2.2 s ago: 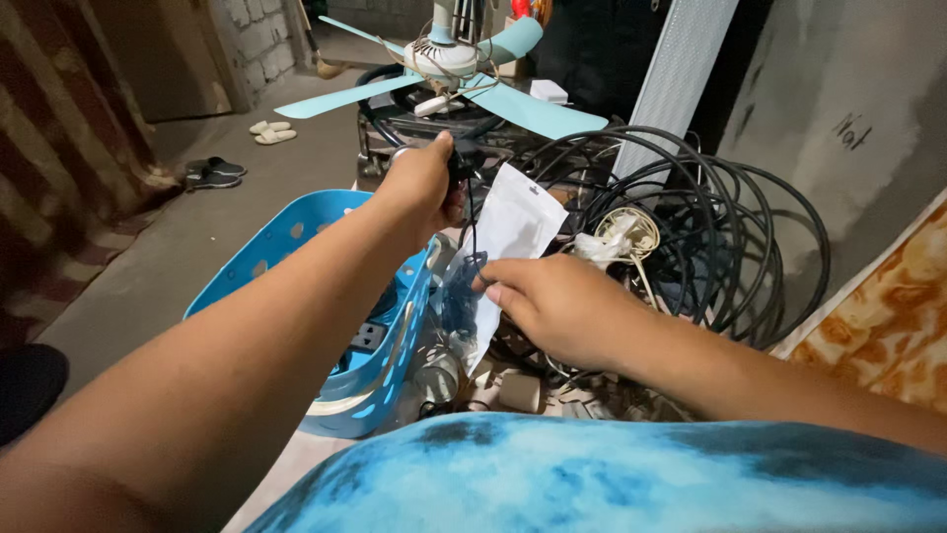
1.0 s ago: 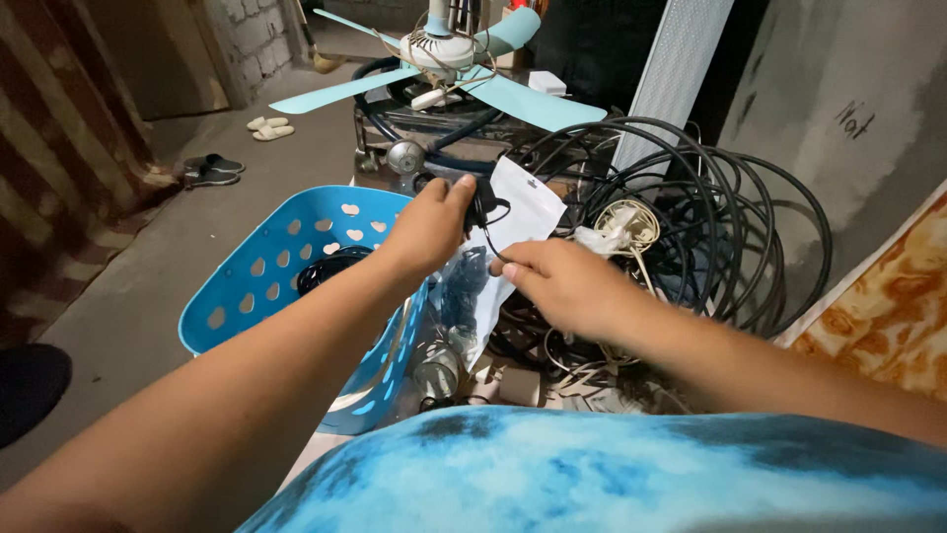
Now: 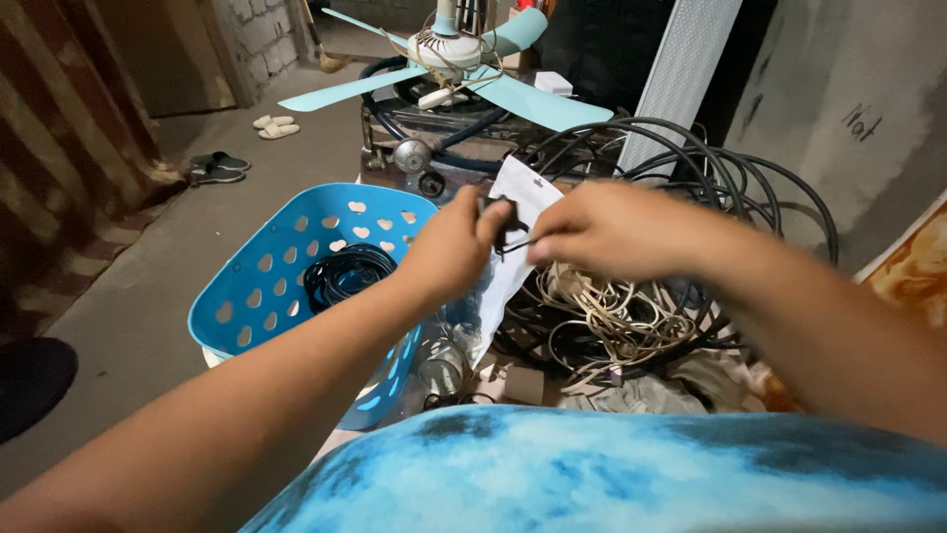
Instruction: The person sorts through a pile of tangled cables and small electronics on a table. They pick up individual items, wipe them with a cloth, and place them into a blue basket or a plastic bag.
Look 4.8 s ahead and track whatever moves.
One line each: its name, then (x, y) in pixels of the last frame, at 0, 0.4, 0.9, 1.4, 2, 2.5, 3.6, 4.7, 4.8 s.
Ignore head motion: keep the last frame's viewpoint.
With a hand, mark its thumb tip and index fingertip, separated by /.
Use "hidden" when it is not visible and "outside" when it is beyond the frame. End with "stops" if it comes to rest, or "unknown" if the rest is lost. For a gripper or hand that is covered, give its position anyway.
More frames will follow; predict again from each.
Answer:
black power adapter with cord: (503, 219) (551, 267) (478, 218) (501, 222) (520, 213) (520, 199) (520, 172) (521, 129) (519, 129)
left hand: (503, 207)/(482, 213) (530, 241)/(546, 267) (461, 194)/(475, 224) (499, 206)/(497, 228) (498, 211)/(511, 217) (499, 198)/(508, 201) (507, 199)/(551, 203) (488, 130)/(512, 140) (484, 130)/(512, 148)
right hand: (532, 258)/(531, 260) (560, 210)/(548, 212) (512, 268)/(497, 285) (529, 249)/(527, 245) (545, 196)/(550, 184) (548, 191)/(534, 179) (602, 133)/(591, 123) (634, 139)/(648, 88) (619, 154)/(626, 124)

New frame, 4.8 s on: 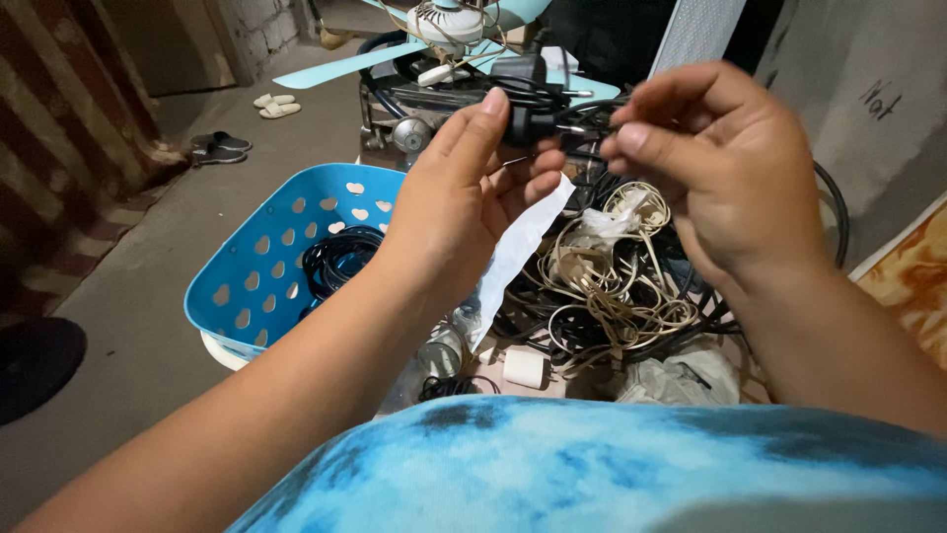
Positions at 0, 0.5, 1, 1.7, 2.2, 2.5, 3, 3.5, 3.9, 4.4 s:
black power adapter with cord: (527, 101) (568, 142) (569, 138) (546, 273) (611, 163) (588, 114) (533, 150) hidden hidden hidden
white and clear plastic bag: (505, 264) (505, 264) (505, 264) (505, 264) (505, 264) (503, 228) (490, 219) (486, 225) (507, 231) (507, 231)
grey wiping cloth: (681, 378) (681, 378) (681, 378) (681, 378) (681, 378) (681, 378) (681, 378) (681, 378) (681, 378) (665, 398)
left hand: (489, 102)/(518, 122) (544, 149)/(539, 151) (550, 155)/(546, 149) (532, 259)/(526, 279) (529, 147)/(526, 143) (507, 181)/(534, 157) (491, 182)/(488, 165) (486, 173)/(482, 139) (518, 323)/(513, 327) (519, 379)/(520, 340)
right hand: (631, 127)/(640, 95) (599, 132)/(616, 104) (602, 136)/(624, 99) (568, 256)/(555, 265) (626, 146)/(618, 148) (605, 108)/(588, 116) (529, 158)/(556, 122) (546, 175)/(552, 172) (627, 346)/(625, 341) (679, 355)/(682, 339)

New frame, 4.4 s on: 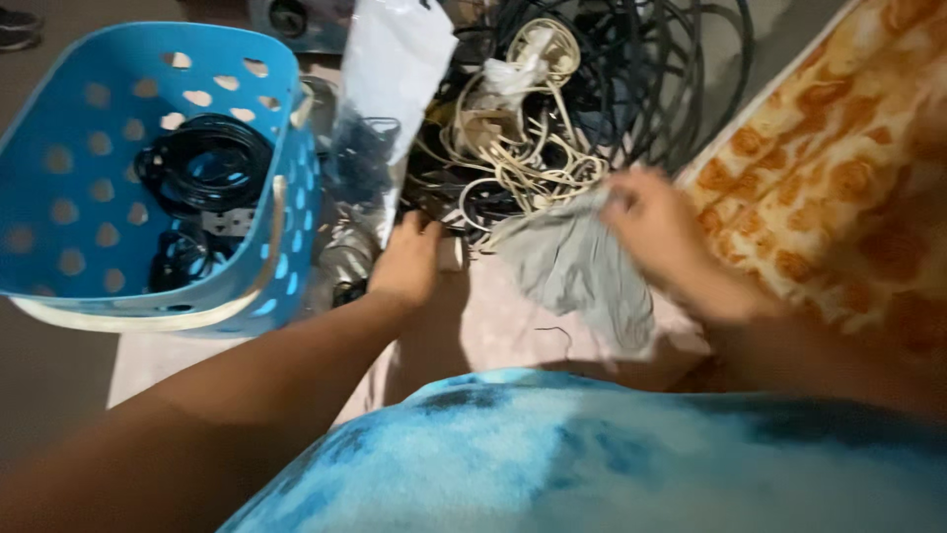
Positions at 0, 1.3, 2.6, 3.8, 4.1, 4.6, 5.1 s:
white USB charger block: (448, 253) (477, 162) (449, 235) (353, 335) (400, 296) hidden hidden
grey wiping cloth: (584, 266) (632, 179) (594, 259) (615, 297) stops
black charger with green label: (349, 293) hidden hidden (456, 288) (501, 252) (531, 247) (525, 240)
left hand: (446, 270)/(440, 229) (445, 150)/(477, 139) (420, 217)/(434, 217) (367, 312)/(373, 315) (407, 309)/(386, 288) (506, 234)/(485, 213) (485, 254)/(471, 232)
right hand: (603, 215)/(605, 198) (604, 51)/(574, 66) (571, 143)/(571, 133) (465, 302)/(440, 262) (508, 231)/(487, 232) (522, 223)/(503, 228) (538, 215)/(523, 218)

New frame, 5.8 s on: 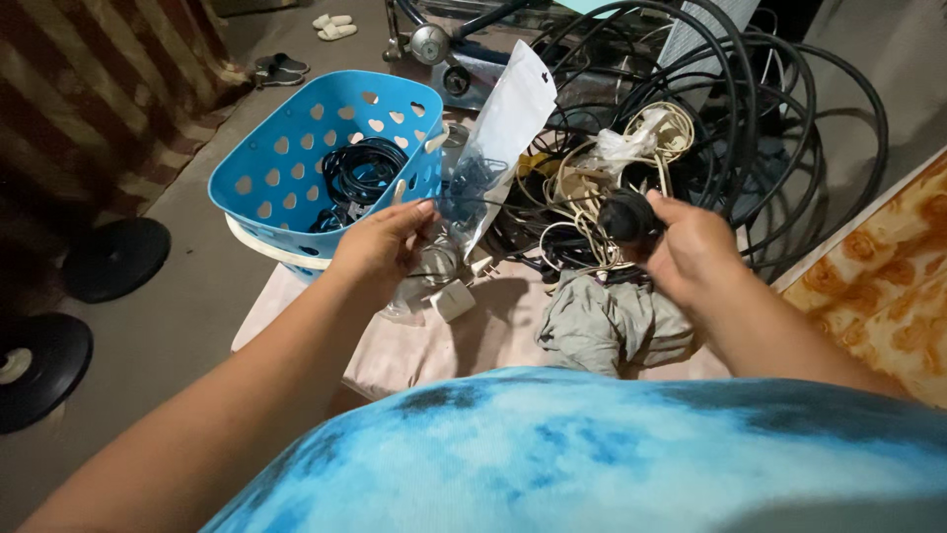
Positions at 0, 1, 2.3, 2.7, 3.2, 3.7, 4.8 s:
black charger with green label: (629, 216) (694, 144) (742, 121) (627, 159) (625, 180) (718, 118) (603, 171)
left hand: (425, 207)/(432, 215) (474, 296)/(481, 271) (431, 295)/(449, 281) (576, 160)/(596, 163) (554, 157)/(557, 158) (443, 261)/(433, 250) (551, 193)/(544, 204)
right hand: (655, 192)/(630, 193) (734, 114)/(699, 119) (789, 90)/(756, 95) (654, 123)/(620, 132) (644, 166)/(637, 172) (740, 76)/(721, 87) (621, 150)/(611, 148)

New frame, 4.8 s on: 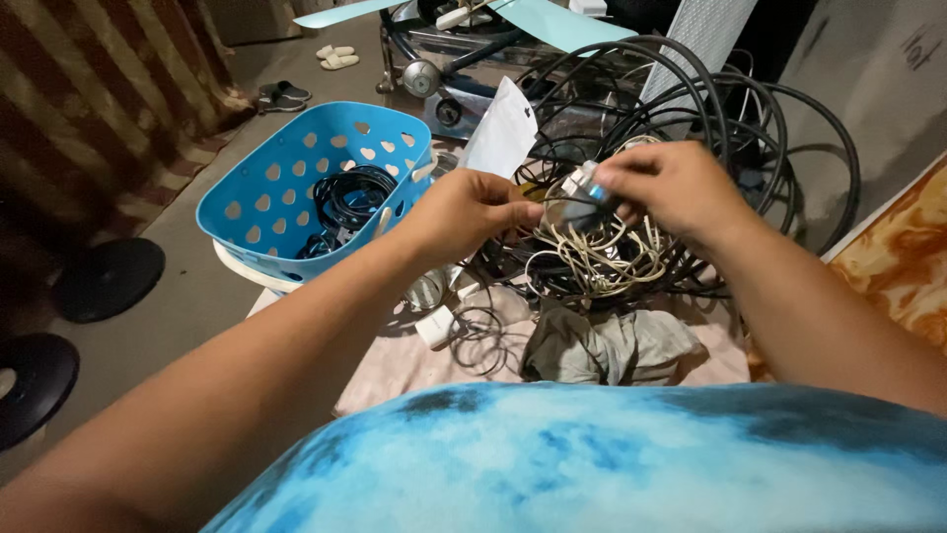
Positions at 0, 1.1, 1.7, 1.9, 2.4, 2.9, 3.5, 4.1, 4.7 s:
grey wiping cloth: (610, 348) (610, 348) (610, 348) (610, 348) (610, 348) (610, 348) (610, 348) (610, 348) (597, 220)
black charger with green label: (587, 200) (571, 186) (631, 136) (605, 202) (570, 200) (623, 140) (664, 120) (510, 184) (497, 168)
left hand: (537, 220)/(531, 230) (527, 184)/(547, 169) (490, 240)/(477, 245) (442, 218)/(425, 225) (525, 208)/(555, 178) (504, 225)/(495, 231) (420, 293)/(405, 297) (505, 197)/(518, 223) (488, 176)/(496, 200)
right hand: (604, 179)/(595, 178) (588, 157)/(571, 148) (657, 108)/(639, 113) (616, 169)/(605, 165) (586, 167)/(568, 163) (657, 108)/(641, 113) (704, 89)/(691, 85) (554, 171)/(546, 157) (620, 136)/(615, 125)

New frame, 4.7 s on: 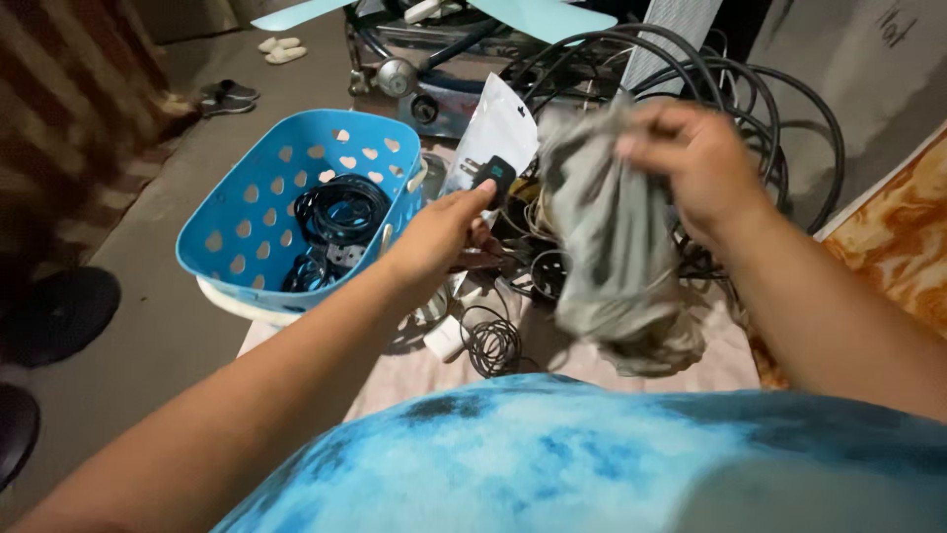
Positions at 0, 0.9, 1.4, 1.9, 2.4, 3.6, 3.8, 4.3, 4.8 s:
grey wiping cloth: (614, 237) (593, 187) (503, 225) (584, 204) (606, 181) (550, 218) (552, 215) (510, 210) (505, 213)
black charger with green label: (493, 181) (539, 143) (483, 166) (553, 198) (521, 190) (497, 116) (488, 102) (473, 120) (474, 122)
left hand: (484, 191)/(494, 214) (520, 159)/(522, 160) (509, 167)/(524, 168) (520, 188)/(537, 183) (509, 209)/(515, 182) (489, 145)/(481, 111) (473, 118)/(470, 110) (486, 138)/(492, 125) (485, 146)/(483, 111)
right hand: (623, 142)/(616, 131) (662, 55)/(632, 52) (492, 127)/(498, 128) (635, 81)/(606, 75) (696, 4)/(668, 7) (580, 92)/(566, 104) (607, 98)/(581, 104) (519, 124)/(527, 117) (526, 120)/(522, 114)

